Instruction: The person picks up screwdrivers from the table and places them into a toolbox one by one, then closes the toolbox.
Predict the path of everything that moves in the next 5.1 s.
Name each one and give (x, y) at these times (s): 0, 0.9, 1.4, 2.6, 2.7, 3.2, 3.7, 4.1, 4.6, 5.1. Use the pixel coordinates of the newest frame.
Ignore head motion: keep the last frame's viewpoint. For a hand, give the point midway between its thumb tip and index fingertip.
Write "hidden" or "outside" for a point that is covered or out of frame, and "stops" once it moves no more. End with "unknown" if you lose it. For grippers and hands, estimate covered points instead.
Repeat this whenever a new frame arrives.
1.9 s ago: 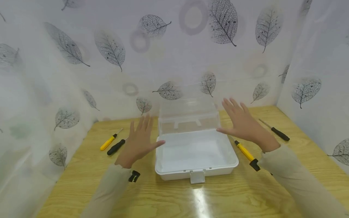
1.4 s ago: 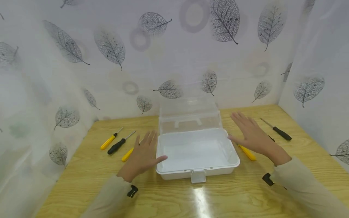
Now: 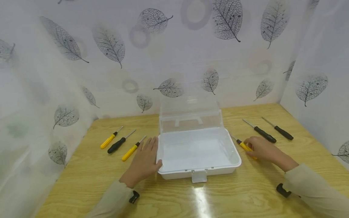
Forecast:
yellow-handled screwdriver: (244, 146) (246, 137) (249, 127) (235, 116) (230, 117) (213, 125) (208, 129) (205, 129) stops
left hand: (159, 149) (159, 149) (159, 149) (159, 149) (159, 149) (159, 149) (161, 150) (162, 155) (164, 157) (165, 157)
right hand: (245, 149) (250, 140) (254, 131) (240, 119) (235, 120) (219, 127) (214, 130) (211, 130) stops

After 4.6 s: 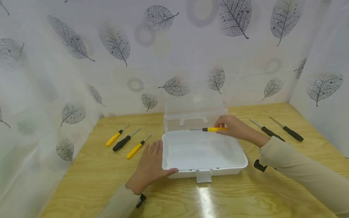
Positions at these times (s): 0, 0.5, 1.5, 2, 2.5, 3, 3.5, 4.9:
right hand: (216, 131) (216, 131) (218, 131) (229, 123) (254, 120) (266, 123) (272, 129) (275, 138)

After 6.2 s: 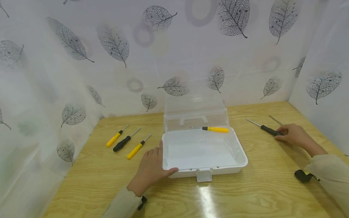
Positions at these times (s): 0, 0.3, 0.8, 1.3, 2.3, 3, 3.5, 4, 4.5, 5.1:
black-handled screwdriver: (267, 129) (266, 128) (266, 125) (268, 120) (257, 110) (231, 110) (216, 116) (211, 119) (208, 120) (207, 121)
right hand: (276, 135) (275, 134) (276, 130) (279, 124) (269, 114) (243, 113) (228, 117) (221, 120) (218, 122) (218, 123)

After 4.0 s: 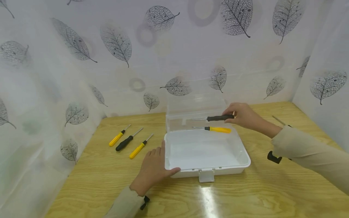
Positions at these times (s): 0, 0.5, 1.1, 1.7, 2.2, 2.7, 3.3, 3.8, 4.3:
right hand: (224, 120) (221, 122) (221, 123) (221, 125) (221, 124) (225, 119) (253, 107) (284, 109) (295, 117)

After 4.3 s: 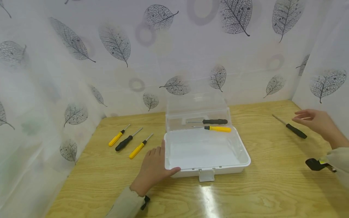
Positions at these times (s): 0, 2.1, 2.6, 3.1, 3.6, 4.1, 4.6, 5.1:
black-handled screwdriver: (290, 127) hidden (289, 124) (290, 122) (291, 119) (286, 114) (277, 108) (265, 103)

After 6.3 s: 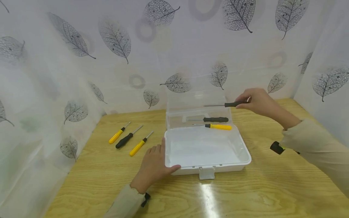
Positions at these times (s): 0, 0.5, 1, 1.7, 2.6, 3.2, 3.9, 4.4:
black-handled screwdriver: (228, 105) (219, 113) (212, 122) (207, 127) (209, 130) stops
right hand: (236, 106) (227, 114) (219, 123) (214, 128) (218, 131) (219, 131) (227, 126) (239, 127)

